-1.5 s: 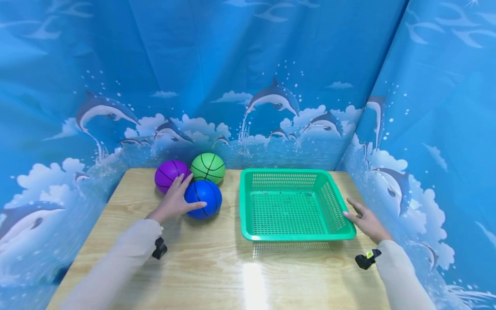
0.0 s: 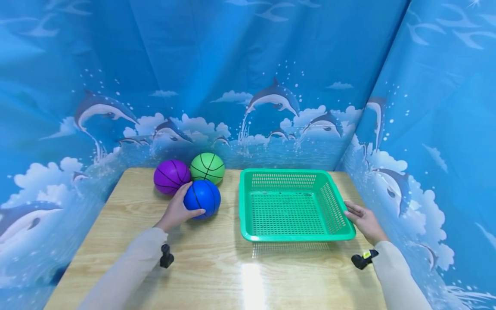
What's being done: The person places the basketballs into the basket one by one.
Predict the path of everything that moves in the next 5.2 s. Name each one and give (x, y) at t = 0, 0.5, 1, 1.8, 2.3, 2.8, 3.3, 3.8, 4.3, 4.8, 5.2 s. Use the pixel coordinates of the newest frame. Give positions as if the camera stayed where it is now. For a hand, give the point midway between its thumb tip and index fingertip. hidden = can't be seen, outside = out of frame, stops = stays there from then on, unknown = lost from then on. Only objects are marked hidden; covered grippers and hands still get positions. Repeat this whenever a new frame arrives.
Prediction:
blue basketball: (201, 199) (201, 198) (211, 180) (271, 170) (292, 181) (293, 195) (290, 198) (302, 195) (313, 210) stops
left hand: (197, 196) (196, 193) (204, 176) (263, 165) (284, 175) (286, 191) (282, 193) (285, 193) (290, 193) (276, 178) (253, 166)

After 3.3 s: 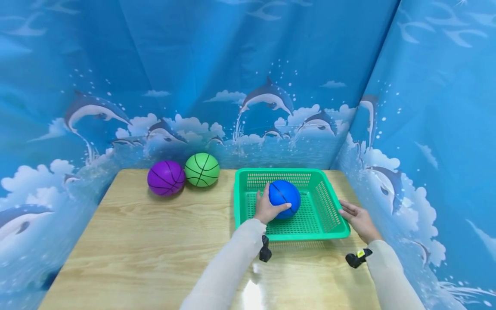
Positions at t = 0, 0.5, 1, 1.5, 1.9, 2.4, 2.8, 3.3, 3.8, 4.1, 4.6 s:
blue basketball: (283, 199) (295, 196) (306, 211) stops
left hand: (277, 192) (279, 192) (285, 193) (270, 178) (248, 165) (206, 158) (170, 164) (160, 175) (159, 178) (161, 179) (162, 181)

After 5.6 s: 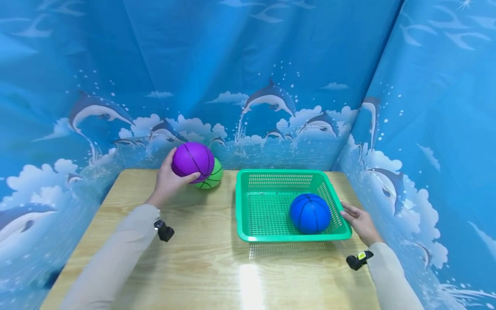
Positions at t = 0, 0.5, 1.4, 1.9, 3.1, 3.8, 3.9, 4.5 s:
purple basketball: (193, 163) (243, 169) (263, 191) (263, 192) stops
left hand: (185, 160) (236, 166) (261, 187) (263, 189) (266, 191) (263, 188) (261, 186) (226, 164)

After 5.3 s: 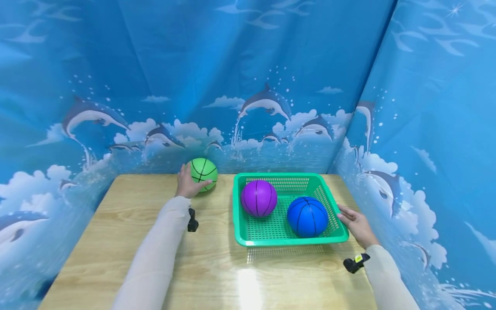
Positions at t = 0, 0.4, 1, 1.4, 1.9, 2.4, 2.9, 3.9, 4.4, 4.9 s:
green basketball: (201, 175) (200, 178) (202, 183) (204, 186) (202, 181) (214, 165) (251, 176) (278, 216) (281, 215) (282, 215)
left hand: (198, 171) (196, 173) (191, 177) (196, 182) (194, 178) (207, 162) (242, 171) (273, 209) stops

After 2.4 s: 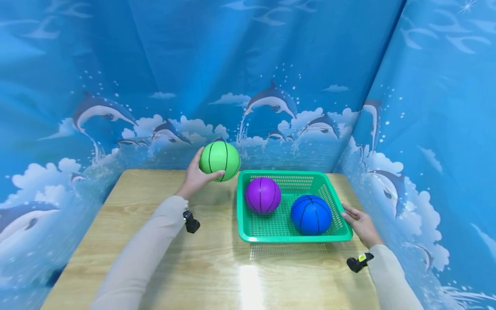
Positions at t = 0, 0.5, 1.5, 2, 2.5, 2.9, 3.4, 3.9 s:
green basketball: (219, 161) (255, 172) (282, 213) (284, 212) stops
left hand: (212, 158) (246, 168) (276, 206) (276, 206) (273, 206) (289, 202) (271, 204) (288, 205)

